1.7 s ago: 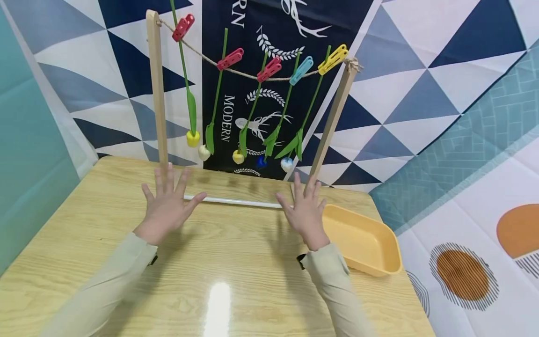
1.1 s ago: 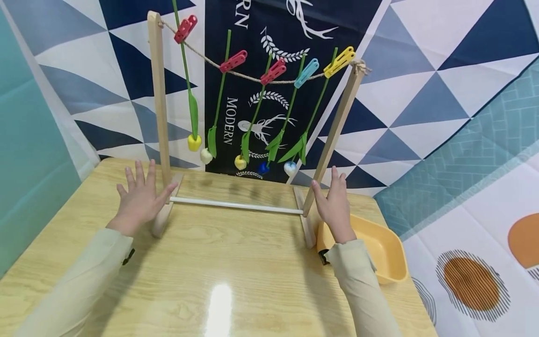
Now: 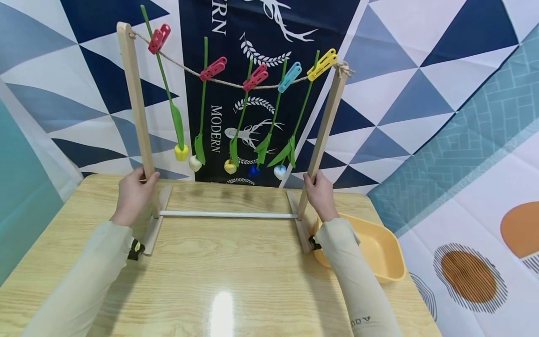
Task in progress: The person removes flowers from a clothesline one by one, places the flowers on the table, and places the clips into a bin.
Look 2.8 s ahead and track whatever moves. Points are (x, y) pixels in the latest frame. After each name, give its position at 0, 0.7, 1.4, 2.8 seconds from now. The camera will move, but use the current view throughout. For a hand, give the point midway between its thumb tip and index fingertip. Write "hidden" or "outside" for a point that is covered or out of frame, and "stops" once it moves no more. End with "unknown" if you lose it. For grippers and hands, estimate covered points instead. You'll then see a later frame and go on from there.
wooden clothesline rack: (228, 214) (227, 221) (227, 224) (228, 226)
red clothespin: (214, 68) (214, 56) (215, 63) (211, 76)
red clothespin: (256, 78) (262, 65) (264, 72) (256, 85)
left hand: (164, 173) (159, 180) (157, 185) (144, 162)
right hand: (315, 175) (320, 181) (319, 184) (335, 165)

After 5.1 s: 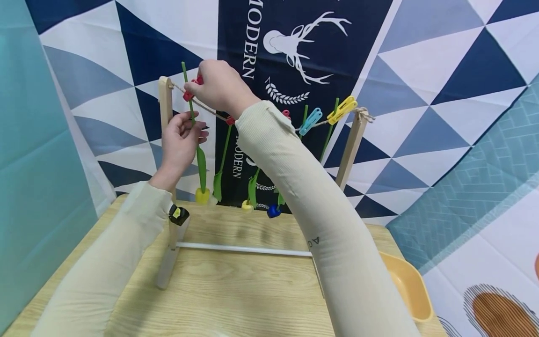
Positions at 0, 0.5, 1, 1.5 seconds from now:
bright yellow tulip: (197, 140) (200, 144) (195, 143) (196, 160)
red clothespin: (193, 89) (193, 90) (193, 83) (225, 86)
left hand: (208, 118) (210, 120) (209, 120) (216, 140)
right hand: (201, 86) (201, 89) (207, 79) (243, 81)

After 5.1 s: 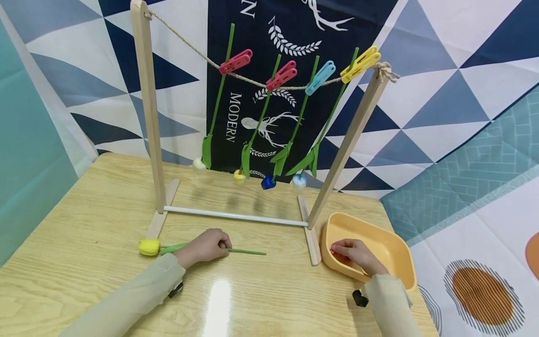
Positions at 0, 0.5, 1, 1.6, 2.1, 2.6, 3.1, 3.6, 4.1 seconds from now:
left hand: (238, 252) (237, 253) (224, 229) (216, 140) (223, 106) (233, 95) (237, 97) stops
right hand: (340, 248) (350, 233) (344, 214) (322, 182) (282, 108) (255, 43) (248, 56) (246, 63) (246, 64)

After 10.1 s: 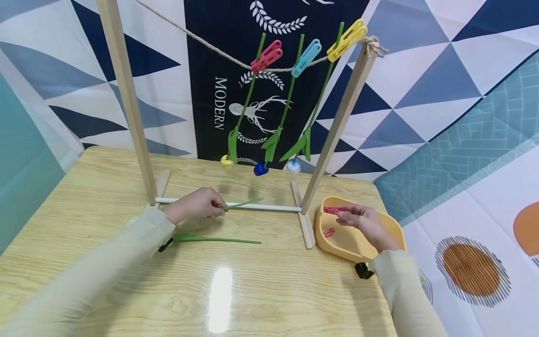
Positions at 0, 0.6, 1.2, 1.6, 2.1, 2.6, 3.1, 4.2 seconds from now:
white tulip: (194, 212) (195, 222) (195, 226) (196, 227) (195, 229) (195, 228) (197, 236) (197, 236)
red clothespin: (334, 210) (331, 220) (329, 224) (328, 225) (329, 224) (330, 231) stops
left hand: (234, 213) (240, 225) (240, 232) (240, 233) (237, 234) (235, 232) (225, 200) (235, 131)
right hand: (348, 211) (345, 221) (340, 224) (338, 222) (338, 222) (342, 219) (347, 202) (316, 140)

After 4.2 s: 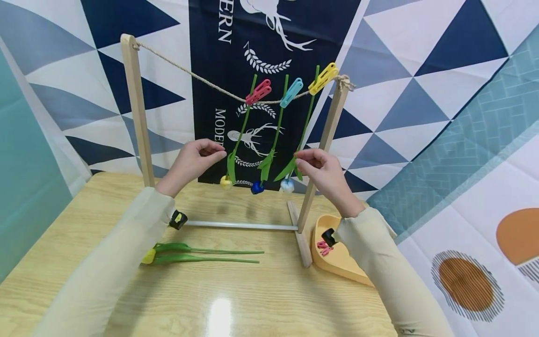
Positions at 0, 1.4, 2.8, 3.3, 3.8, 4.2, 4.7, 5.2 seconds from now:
pale yellow tulip: (240, 136) (240, 137) (236, 140) (236, 141) (232, 143) (227, 148) (219, 160) (214, 174)
red clothespin: (259, 92) (258, 94) (258, 98) (258, 100) (261, 97) (266, 91) (276, 111) (284, 141)
left hand: (233, 152) (251, 129) (252, 136) (251, 136) (247, 138) (243, 144) (237, 156) (235, 171)
right hand: (304, 159) (270, 87) (270, 95) (270, 97) (275, 94) (279, 88) (290, 108) (298, 139)

